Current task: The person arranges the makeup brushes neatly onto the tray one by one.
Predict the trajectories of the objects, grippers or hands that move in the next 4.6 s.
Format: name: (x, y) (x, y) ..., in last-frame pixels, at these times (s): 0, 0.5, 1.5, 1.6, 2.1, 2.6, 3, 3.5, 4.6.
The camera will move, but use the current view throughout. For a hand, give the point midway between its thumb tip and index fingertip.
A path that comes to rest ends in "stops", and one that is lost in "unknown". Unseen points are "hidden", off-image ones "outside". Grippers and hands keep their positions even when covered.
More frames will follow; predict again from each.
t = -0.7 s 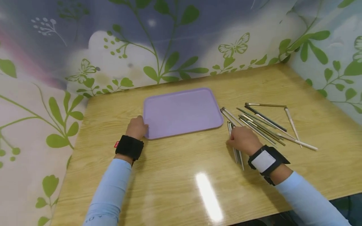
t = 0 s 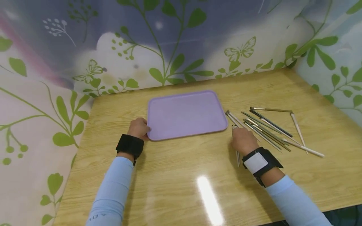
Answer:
small thin white makeup brush: (236, 147) (231, 137) (212, 87) (205, 85) (176, 106) (168, 117) (167, 118) (158, 121) (154, 123)
right hand: (234, 138) (232, 135) (210, 96) (203, 94) (176, 108) (168, 118) (167, 119) (159, 119) (163, 119)

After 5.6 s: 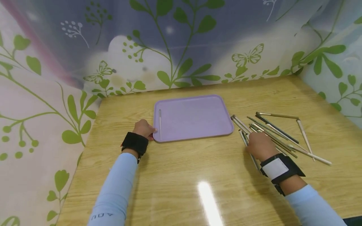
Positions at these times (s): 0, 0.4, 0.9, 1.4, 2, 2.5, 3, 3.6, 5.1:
white makeup brush with black tip: (250, 147) (250, 146) (244, 131) (178, 113) (168, 122) (162, 124) (160, 127) stops
dark gray makeup brush: (250, 153) (250, 153) (250, 153) (250, 153) (250, 153) (250, 153) (250, 153) hidden (191, 115)
right hand: (247, 146) (246, 144) (240, 139) (180, 119) (166, 122) (162, 120) (162, 123) unknown

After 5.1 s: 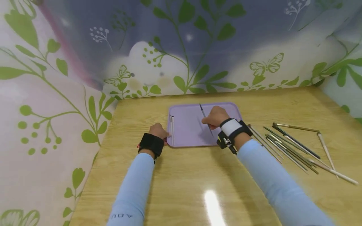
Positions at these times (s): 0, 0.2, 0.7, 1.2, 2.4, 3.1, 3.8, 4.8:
dark gray makeup brush: (206, 121) (190, 124) (176, 129) stops
long pale pink makeup brush: (279, 169) (279, 169) (279, 169) (279, 169) (282, 167) (239, 119) (182, 112) (182, 127)
right hand: (205, 124) (189, 126) (178, 129) (177, 129) (281, 165) (239, 125) (183, 117) (180, 130)

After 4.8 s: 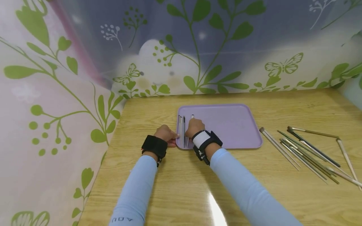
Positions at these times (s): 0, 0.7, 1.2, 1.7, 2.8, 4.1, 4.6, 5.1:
silver makeup brush with fluffy head: (279, 149) (279, 149) (279, 149) (280, 148) (200, 118) (187, 130) stops
right hand: (189, 131) (189, 132) (254, 134) (279, 147) (200, 123) (235, 125) (279, 145) (276, 144)

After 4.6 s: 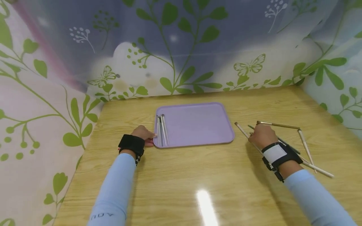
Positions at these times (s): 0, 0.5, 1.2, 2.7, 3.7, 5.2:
beige makeup brush with brown tip: (251, 140) (249, 140) (175, 124) (168, 129) stops
slender white makeup brush: (267, 154) (267, 154) (267, 154) hidden (206, 121) (170, 129)
right hand: (248, 138) (246, 138) (177, 126) unknown

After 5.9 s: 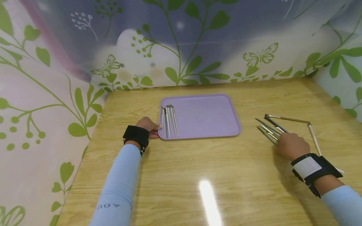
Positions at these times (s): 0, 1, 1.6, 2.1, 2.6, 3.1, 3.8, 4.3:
gray-green makeup brush: (279, 146) (179, 122) stops
olive and gold makeup brush: hidden (287, 149) (287, 149) (287, 149) (288, 148) (282, 147) (188, 117) (181, 122)
right hand: (275, 145) (180, 125) (203, 121) (284, 140) (283, 144) (276, 144) (188, 116) (182, 120)

